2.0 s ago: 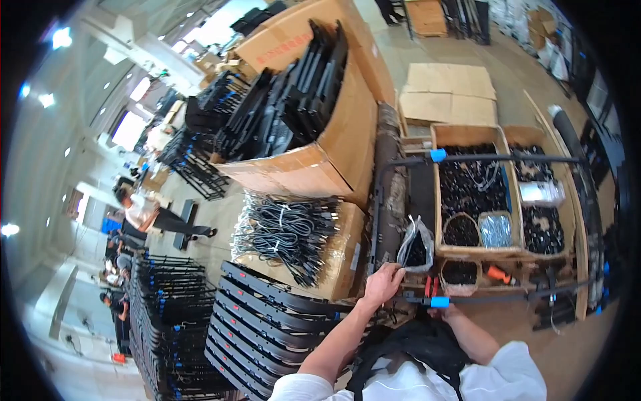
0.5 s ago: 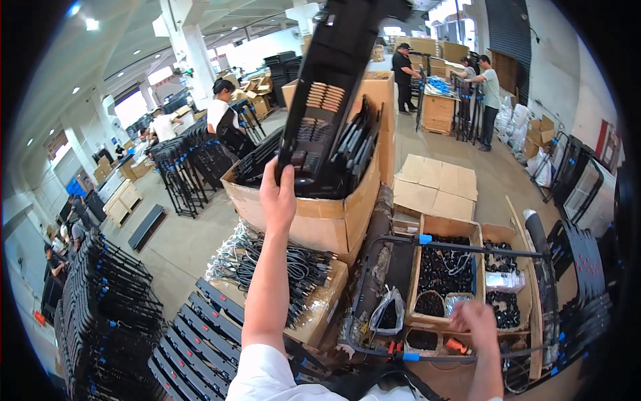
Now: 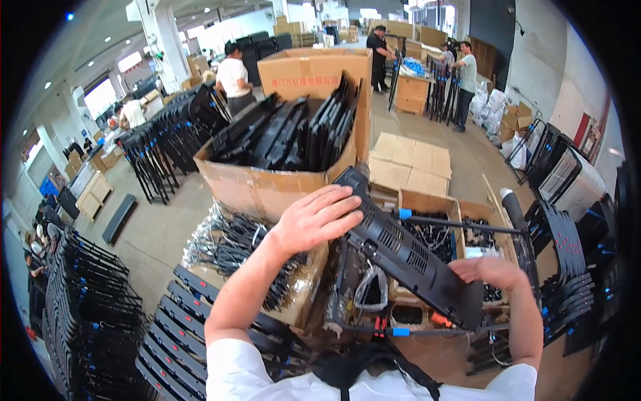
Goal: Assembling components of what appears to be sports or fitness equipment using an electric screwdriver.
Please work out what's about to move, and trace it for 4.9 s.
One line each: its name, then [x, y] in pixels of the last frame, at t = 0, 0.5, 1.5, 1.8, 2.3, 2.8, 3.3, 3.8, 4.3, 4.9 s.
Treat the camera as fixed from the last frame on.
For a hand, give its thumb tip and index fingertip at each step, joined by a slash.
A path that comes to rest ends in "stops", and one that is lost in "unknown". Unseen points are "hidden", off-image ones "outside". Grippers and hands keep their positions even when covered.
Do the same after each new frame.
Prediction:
black vented plastic console cover: [409, 256] [384, 264] [362, 267] [356, 262] stops
orange electric screwdriver: [442, 320] [442, 320] [442, 320] [442, 320] [442, 320] [442, 320] [436, 319] [447, 335] [485, 350] [457, 295]
handful of small black screws: hidden hidden hidden hidden hidden [396, 323] [397, 319] [411, 315] [413, 311] [396, 298]
left hand: [341, 223]/[357, 214] [321, 182]/[318, 167] [345, 267]/[348, 262] [396, 298]/[398, 295] [399, 325]/[413, 320] [398, 324]/[395, 320] [403, 317]/[401, 321] [418, 310]/[418, 317] [421, 303]/[422, 307] [396, 281]/[401, 286]
right hand: [476, 265]/[452, 265] [391, 281]/[384, 280] [375, 289]/[381, 286] [441, 302]/[438, 299] [447, 358]/[441, 358] [430, 336]/[426, 338] [426, 318]/[422, 320] [445, 332]/[442, 329] [468, 351]/[480, 337] [437, 302]/[442, 282]

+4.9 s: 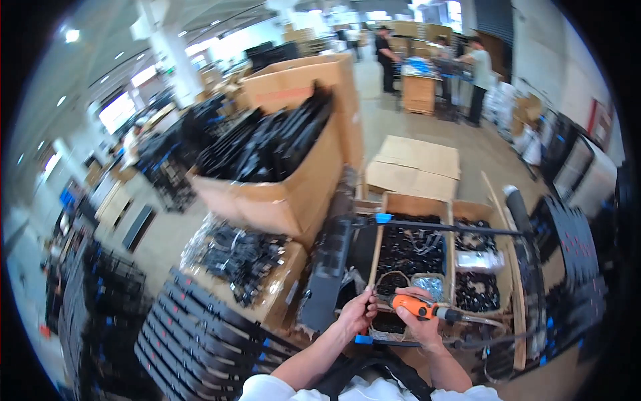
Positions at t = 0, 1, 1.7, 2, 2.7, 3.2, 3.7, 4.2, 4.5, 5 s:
orange electric screwdriver: [417, 308] [371, 265] [327, 247] [327, 247] [319, 252] [326, 252] [369, 271] [402, 292] [407, 300] [388, 325]
handful of small black screws: [368, 306] hidden hidden hidden hidden hidden [335, 312] [361, 324] [357, 334] [344, 338]
left hand: [368, 288]/[373, 293] [314, 301]/[319, 298] [320, 303]/[311, 296] [320, 303]/[312, 297] [319, 302]/[313, 298] [317, 300]/[313, 296] [327, 304]/[336, 304] [355, 317]/[363, 316] [355, 321]/[362, 323] [340, 324]/[347, 327]
right hand: [397, 313]/[405, 292] [355, 274]/[359, 254] [318, 259]/[318, 242] [317, 259]/[317, 244] [312, 265]/[309, 254] [317, 264]/[314, 248] [358, 277]/[363, 259] [391, 299]/[394, 280] [392, 308]/[396, 289] [373, 331]/[380, 309]

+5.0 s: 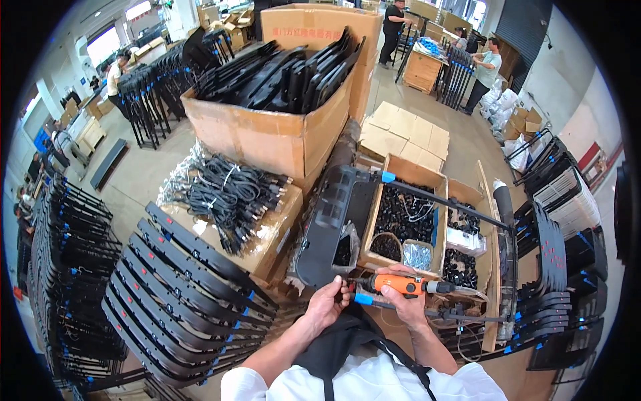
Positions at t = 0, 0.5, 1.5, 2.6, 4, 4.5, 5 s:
orange electric screwdriver: [403, 286] [370, 321] [380, 306] [361, 294] [351, 295] [340, 287] [344, 284]
handful of small black screws: [340, 295] [329, 316] [324, 311] hidden [325, 307] [322, 310] [317, 308]
left hand: [338, 279]/[345, 283] [326, 301]/[333, 304] [327, 298]/[334, 299] [312, 276]/[317, 278] [320, 292]/[329, 294] [319, 297]/[326, 296] [314, 291]/[321, 296]
right hand: [384, 290]/[392, 267] [350, 324]/[358, 303] [361, 307]/[371, 287] [344, 300]/[345, 284] [332, 300]/[334, 280] [321, 292]/[321, 278] [322, 291]/[325, 272]

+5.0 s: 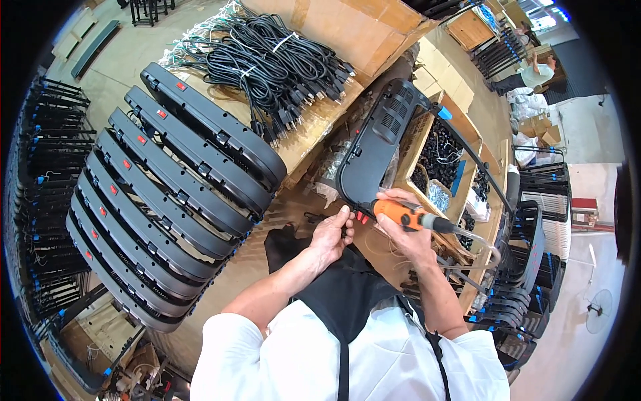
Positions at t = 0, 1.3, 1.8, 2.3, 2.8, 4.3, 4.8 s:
orange electric screwdriver: [406, 216] [385, 162] [382, 161] [435, 171] [475, 163] [457, 96] [468, 99]
handful of small black screws: [345, 230] [348, 212] [343, 208] [358, 181] [409, 162] [422, 146] [417, 119]
left hand: [345, 208]/[352, 216] [348, 196]/[354, 202] [342, 190]/[349, 196] [355, 161]/[364, 167] [407, 146]/[413, 149] [422, 134]/[425, 138] [412, 104]/[419, 108]
right hand: [378, 217]/[385, 195] [364, 167]/[368, 146] [359, 167]/[363, 146] [411, 174]/[420, 149] [460, 162]/[465, 144] [442, 98]/[444, 91] [455, 96]/[457, 86]

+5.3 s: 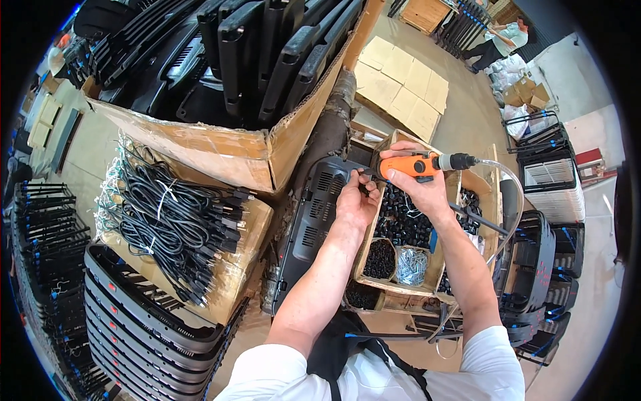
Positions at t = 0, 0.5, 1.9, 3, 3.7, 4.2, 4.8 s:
orange electric screwdriver: [414, 165] [397, 143] [388, 167] [337, 158] [401, 200] [473, 368] [442, 365]
handful of small black screws: [364, 187] [368, 196] [339, 195] [350, 226] [340, 262] [366, 298] hidden
left hand: [352, 170]/[361, 171] [358, 181]/[370, 180] [324, 181]/[333, 180] [338, 210]/[350, 211] [334, 244]/[347, 246] [375, 287]/[381, 288] [364, 320]/[345, 317]
right hand: [389, 172]/[395, 147] [375, 150]/[380, 126] [364, 180]/[367, 149] [317, 174]/[320, 160] [369, 203]/[381, 172] [464, 362]/[479, 345] [433, 359]/[438, 351]

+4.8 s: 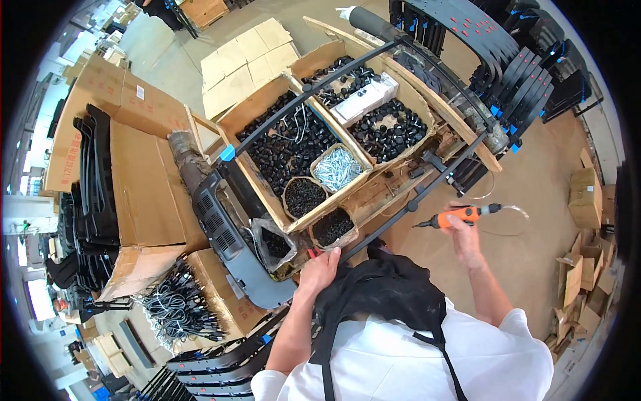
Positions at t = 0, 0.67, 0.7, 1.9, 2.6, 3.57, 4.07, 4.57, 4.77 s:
black vented plastic console cover: [230, 246] [230, 246] [230, 246] [230, 246] [230, 246] [213, 325] [196, 366] outside outside
black metal frame with blue clips: [346, 165] [346, 165] [346, 165] [327, 172] [350, 149] [331, 215] [322, 240] [301, 293] [358, 296]
orange electric screwdriver: [458, 217] [379, 198] [382, 196] [377, 203] stops
left hand: [336, 250]/[331, 260] [338, 241]/[331, 258] [340, 238]/[333, 255] [333, 239]/[330, 251] [329, 244]/[324, 257] [339, 273]/[336, 279] [337, 303]/[330, 303] [274, 356]/[276, 332] [289, 377]/[296, 360]
right hand: [450, 217]/[453, 203] [382, 188]/[375, 193] [383, 186]/[375, 190] [271, 107]/[275, 99] [256, 122]/[271, 115] [284, 213]/[304, 160] unknown

